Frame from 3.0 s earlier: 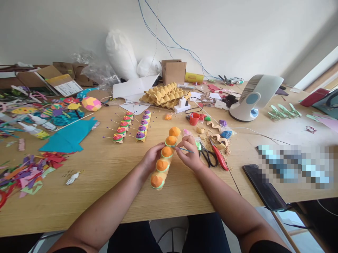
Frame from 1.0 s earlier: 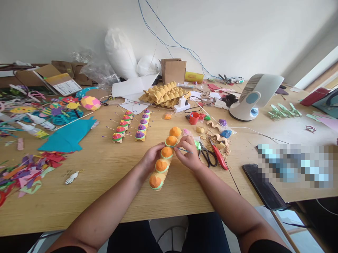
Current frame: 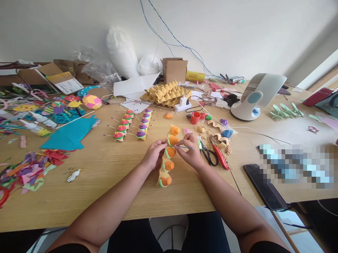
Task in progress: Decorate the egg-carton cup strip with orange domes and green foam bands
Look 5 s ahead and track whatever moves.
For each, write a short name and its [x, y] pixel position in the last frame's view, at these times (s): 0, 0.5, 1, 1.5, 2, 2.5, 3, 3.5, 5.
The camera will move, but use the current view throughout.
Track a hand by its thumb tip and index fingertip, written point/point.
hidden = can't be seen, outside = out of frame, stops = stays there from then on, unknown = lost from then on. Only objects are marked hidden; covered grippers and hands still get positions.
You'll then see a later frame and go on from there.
left hand: [168, 144]/[169, 141] [171, 147]/[172, 144] [172, 147]/[172, 145] [172, 148]/[174, 146] stops

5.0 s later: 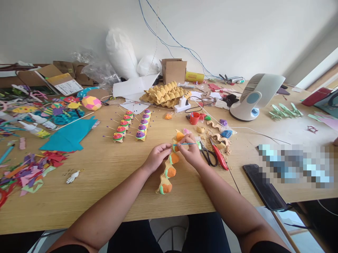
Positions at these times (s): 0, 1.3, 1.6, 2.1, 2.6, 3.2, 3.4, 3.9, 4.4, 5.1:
thin blue craft stick tool: [185, 144] [185, 143] [185, 144] [183, 147] [179, 148] [180, 149] [180, 148] [180, 148] [180, 148] [184, 147]

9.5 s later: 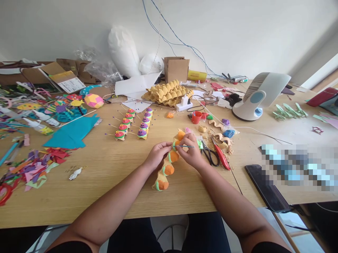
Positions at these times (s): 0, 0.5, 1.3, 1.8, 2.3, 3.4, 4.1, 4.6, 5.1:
left hand: [174, 147]/[175, 145] [174, 147]/[175, 145] [168, 141]/[168, 138] [167, 141]/[169, 138] [168, 141]/[170, 141] [168, 143]/[170, 140] [169, 144]/[172, 140] [169, 144]/[170, 142] [168, 144]/[170, 142]

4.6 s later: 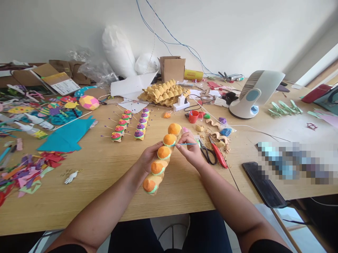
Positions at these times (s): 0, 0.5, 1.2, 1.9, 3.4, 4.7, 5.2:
egg-carton strip with orange domes and green bands: [163, 157] [163, 157] [163, 158] [164, 154] [174, 156] [171, 156] [169, 156]
thin blue craft stick tool: [186, 144] [186, 143] [185, 143] [190, 138] [187, 145] stops
right hand: [176, 144]/[178, 146] [176, 144]/[180, 145] [176, 144]/[179, 145] [185, 135]/[182, 136] [176, 145]/[177, 145] [175, 147]/[175, 146] [174, 148]/[174, 147]

